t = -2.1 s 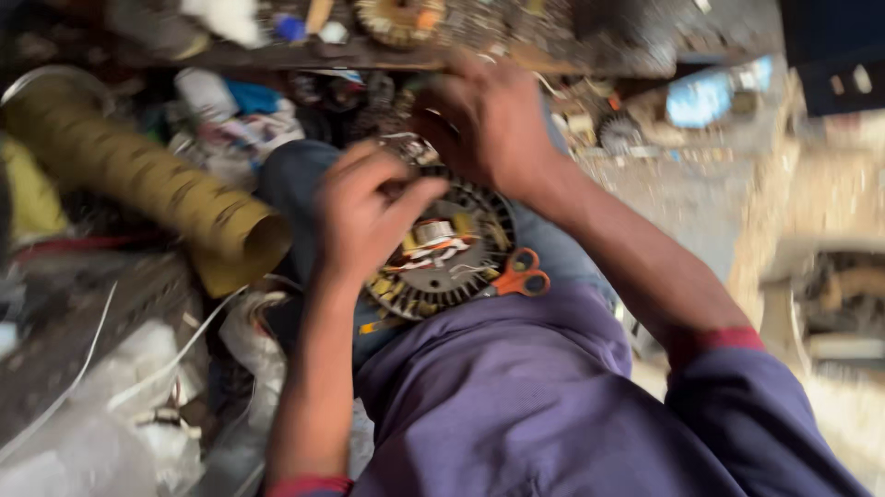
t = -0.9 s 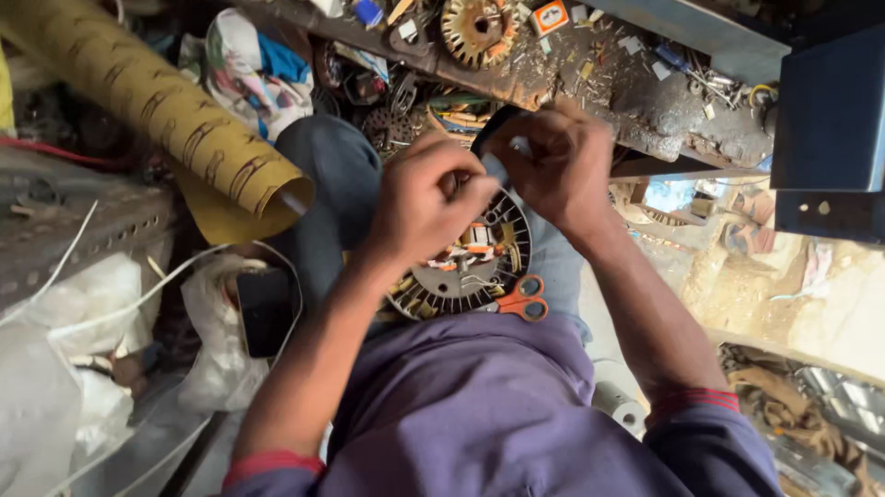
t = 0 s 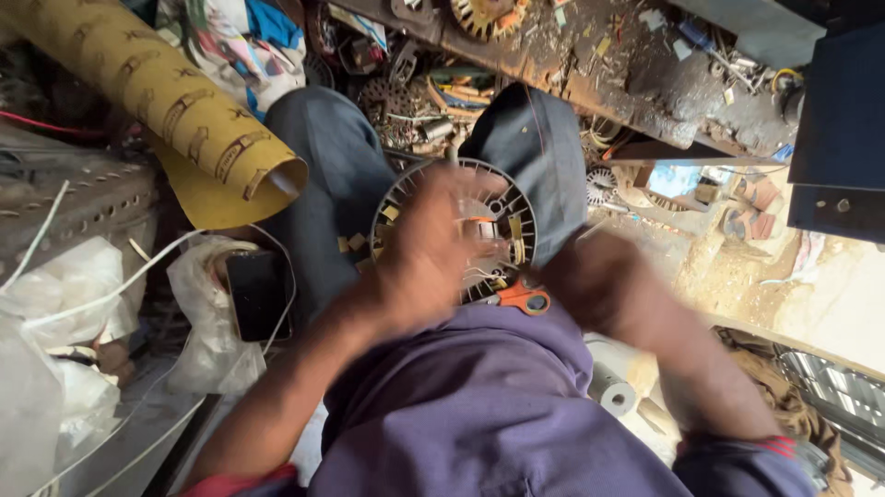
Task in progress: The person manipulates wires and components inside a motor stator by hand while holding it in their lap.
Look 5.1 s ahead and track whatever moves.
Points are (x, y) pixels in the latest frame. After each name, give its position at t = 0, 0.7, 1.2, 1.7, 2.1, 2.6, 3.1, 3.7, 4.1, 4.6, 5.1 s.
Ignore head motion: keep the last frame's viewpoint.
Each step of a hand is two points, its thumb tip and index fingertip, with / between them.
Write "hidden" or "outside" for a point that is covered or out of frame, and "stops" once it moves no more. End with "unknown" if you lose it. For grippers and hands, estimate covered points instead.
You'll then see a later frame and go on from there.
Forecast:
motor stator with shaft and round vented housing: (462, 235) (484, 240) (469, 252) (473, 239) (472, 238) (484, 248) (508, 248) (475, 238) (492, 250) stops
thin copper winding wire: (531, 273) (510, 206) (512, 277) (501, 284) (496, 132) (488, 172) (515, 201) (516, 241) (493, 197) (503, 287) (537, 273)
left hand: (479, 239)/(473, 219) (478, 269)/(491, 246) (474, 269)/(477, 250) (474, 203)/(482, 189) (500, 182)/(487, 180) (495, 232)/(490, 226) (510, 274)/(527, 259) (448, 265)/(476, 250) (476, 274)/(487, 263) (438, 221)/(443, 203) (480, 282)/(497, 270)
right hand: (538, 281)/(549, 274) (516, 220)/(515, 209) (517, 293)/(532, 283) (518, 313)/(513, 300) (514, 143)/(520, 140) (499, 166)/(503, 159) (527, 206)/(533, 194) (530, 277)/(518, 262) (496, 208)/(492, 202) (523, 332)/(509, 306) (547, 302)/(542, 293)

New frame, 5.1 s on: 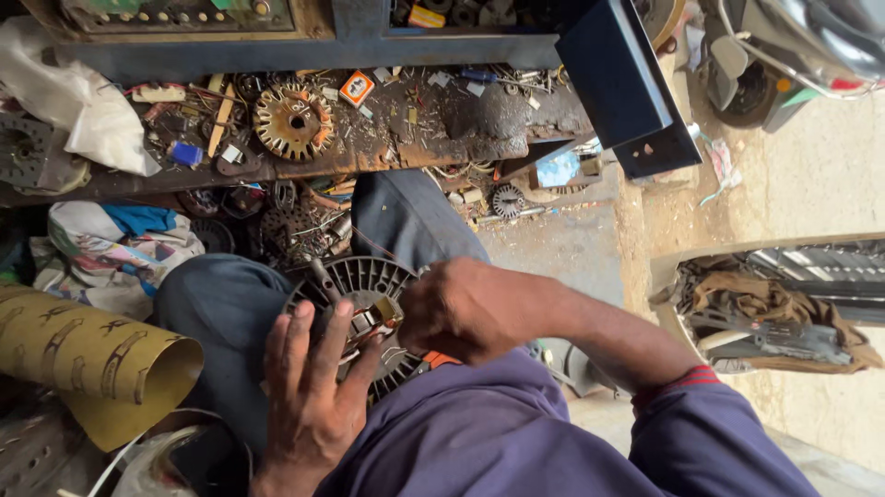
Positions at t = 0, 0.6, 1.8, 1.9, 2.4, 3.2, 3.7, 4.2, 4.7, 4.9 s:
motor stator with shaft and round vented housing: (359, 329) (335, 352) (341, 333) (329, 320) (335, 334) (325, 338) (313, 331) (355, 303) (339, 319) (309, 342)
thin copper winding wire: (400, 331) (311, 292) (333, 249) (365, 345) (325, 255) (373, 373) (343, 346) (365, 211) (405, 265) (343, 244)
left hand: (367, 359)/(376, 341) (315, 295)/(317, 285) (342, 272)/(317, 261) (315, 300)/(316, 290) (338, 270)/(311, 255) (300, 308)/(293, 298) (294, 314)/(297, 300) (361, 229)/(351, 222) (378, 330)/(373, 303) (310, 337)/(314, 319)
right hand: (422, 352)/(413, 346) (332, 307)/(331, 295) (352, 235)/(352, 231) (387, 345)/(386, 337) (342, 262)/(347, 258) (395, 360)/(393, 348) (353, 351)/(371, 333) (357, 202)/(380, 193) (407, 269)/(403, 258) (350, 242)/(347, 232)

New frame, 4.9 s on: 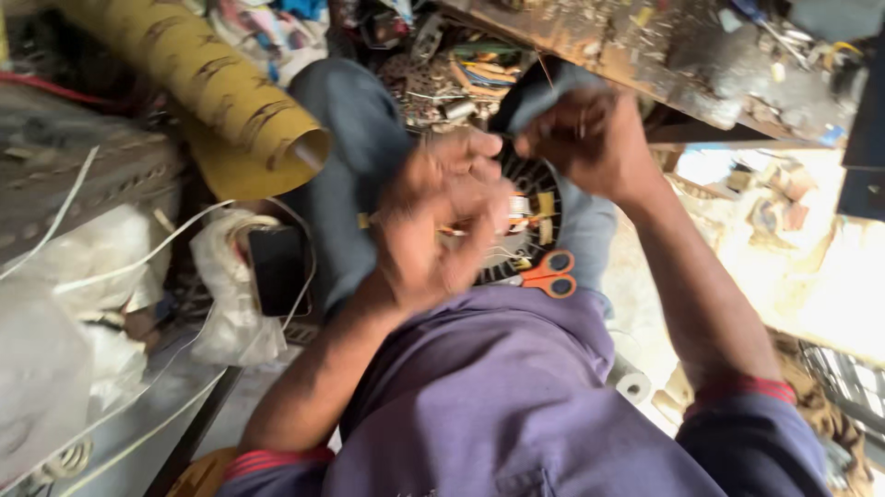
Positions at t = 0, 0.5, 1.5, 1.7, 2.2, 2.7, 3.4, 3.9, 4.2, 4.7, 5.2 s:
motor stator with shaft and round vented housing: (487, 218) (496, 215) (504, 218) (506, 221) (499, 212) (492, 207) (506, 221) (488, 222) (482, 234) (493, 220) (508, 234)
thin copper winding wire: (519, 142) (542, 183) (525, 282) (519, 162) (542, 175) (561, 226) (529, 175) (566, 197) (522, 159) (521, 111) (517, 153)
left hand: (494, 214)/(501, 198) (539, 218)/(518, 217) (497, 197)/(499, 176) (518, 234)/(520, 235) (515, 224)/(524, 205) (523, 236)/(520, 173) (512, 239)/(526, 219) (510, 251)/(529, 218) (522, 183)/(505, 163) (521, 159)/(510, 148) (534, 211)/(537, 176)
right hand: (527, 143)/(530, 132) (547, 183)/(551, 171) (538, 268)/(531, 255) (528, 163)/(528, 153) (554, 178)/(555, 171) (563, 238)/(567, 231) (531, 176)/(536, 165) (572, 216)/(580, 211) (531, 173)/(529, 155) (537, 140)/(530, 131) (534, 137)/(535, 132)

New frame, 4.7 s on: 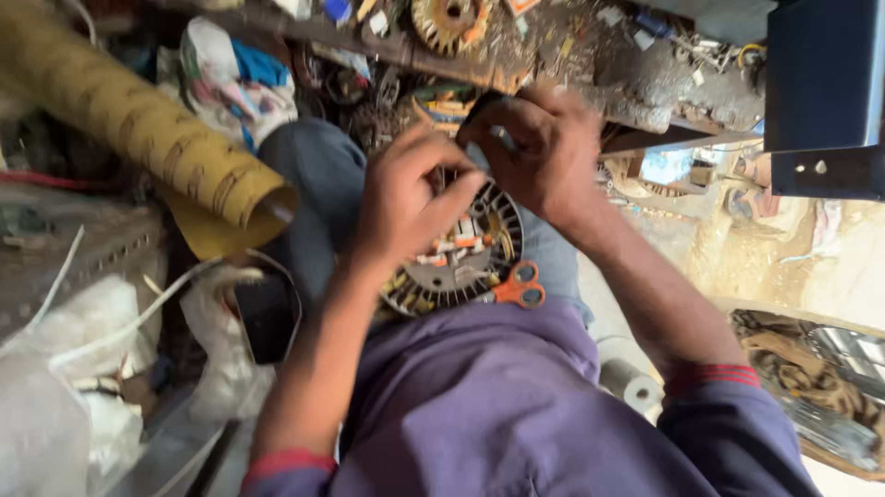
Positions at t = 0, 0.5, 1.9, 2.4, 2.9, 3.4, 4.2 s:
motor stator with shaft and round vented housing: (451, 240) (459, 249) (453, 230) (447, 240) (448, 219) (458, 223) (464, 225)
thin copper winding wire: (462, 141) (467, 178) (484, 281) (470, 200) (522, 229) (483, 278) (482, 178)
left hand: (467, 182)/(455, 174) (479, 225)/(477, 194) (434, 184)/(421, 181) (467, 258)/(459, 251) (472, 247)/(471, 221) (446, 184)/(454, 177) (473, 241)/(469, 241)
right hand: (483, 163)/(476, 157) (480, 161)/(480, 157) (508, 303)/(500, 298) (477, 206)/(473, 201) (507, 264)/(506, 250) (507, 292)/(498, 276) (487, 174)/(487, 166)

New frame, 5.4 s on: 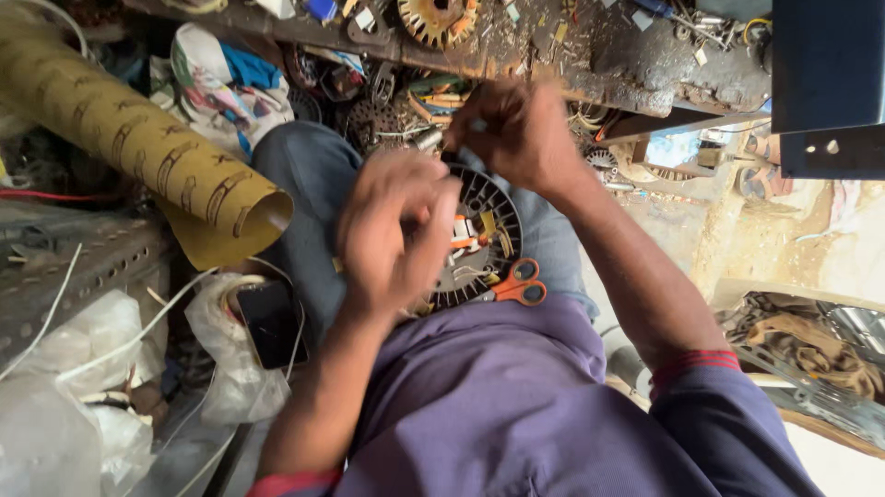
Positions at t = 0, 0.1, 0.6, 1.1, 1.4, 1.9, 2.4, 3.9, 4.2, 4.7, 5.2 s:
motor stator with shaft and round vented housing: (451, 237) (445, 255) (447, 246) (442, 237) (439, 240) (442, 248) (442, 243) (469, 266) (439, 255) (454, 231) (455, 239)
thin copper winding wire: (451, 141) (463, 167) (455, 152) (460, 169) (468, 279) (472, 226) (462, 155) (472, 198) (467, 254) (472, 126) (471, 150)
left hand: (446, 202)/(434, 191) (468, 196)/(445, 188) (444, 183)/(441, 185) (462, 246)/(459, 240) (424, 202)/(425, 196) (449, 219)/(443, 205) (473, 178)/(447, 161) (443, 263)/(436, 260) (429, 209)/(431, 202) (483, 174)/(465, 159) (476, 209)/(465, 198)
right hand: (460, 143)/(467, 137) (473, 175)/(479, 160) (469, 150)/(472, 139) (469, 171)/(466, 162) (500, 303)/(487, 291) (482, 229)/(481, 211) (481, 155)/(491, 156) (461, 216)/(462, 209) (482, 289)/(486, 273) (504, 133)/(506, 135) (495, 148)/(484, 139)

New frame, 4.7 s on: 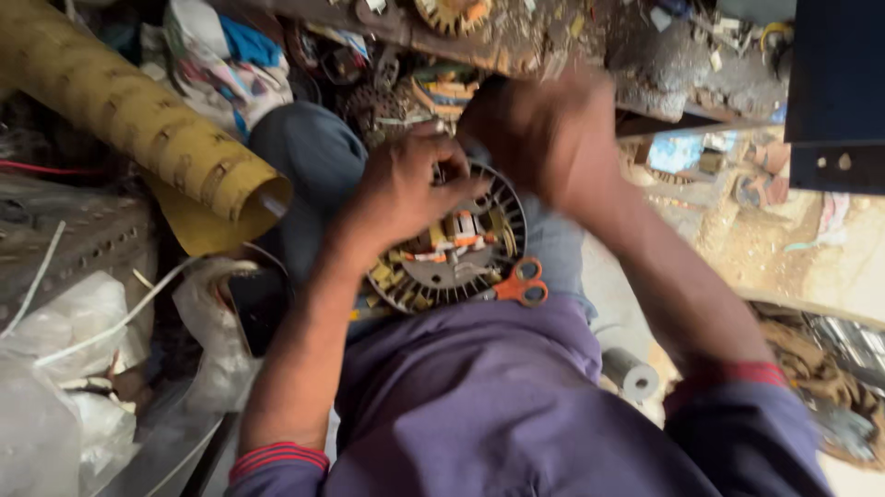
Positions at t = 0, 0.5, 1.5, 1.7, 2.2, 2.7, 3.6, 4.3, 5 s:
motor stator with shaft and round vented housing: (445, 237) (445, 245) (425, 238) (434, 245) (439, 245) (434, 245) (462, 229) (478, 227) (445, 249)
thin copper winding wire: (465, 135) (463, 158) (501, 206) (448, 145) (461, 181) (493, 212) (463, 183) (456, 186) (491, 297)
left hand: (474, 182)/(457, 167) (467, 216)/(456, 205) (449, 264)/(445, 254) (456, 200)/(445, 195) (455, 252)/(442, 240) (463, 265)/(463, 248) (484, 258)/(485, 236) (483, 256)/(467, 219) (434, 231)/(434, 212)
right hand: (495, 143)/(498, 144) (486, 157)/(476, 148) (503, 222)/(513, 215) (465, 154)/(463, 144) (463, 187)/(472, 179) (498, 218)/(501, 209) (467, 185)/(463, 178) (459, 188)/(467, 182) (510, 309)/(526, 307)

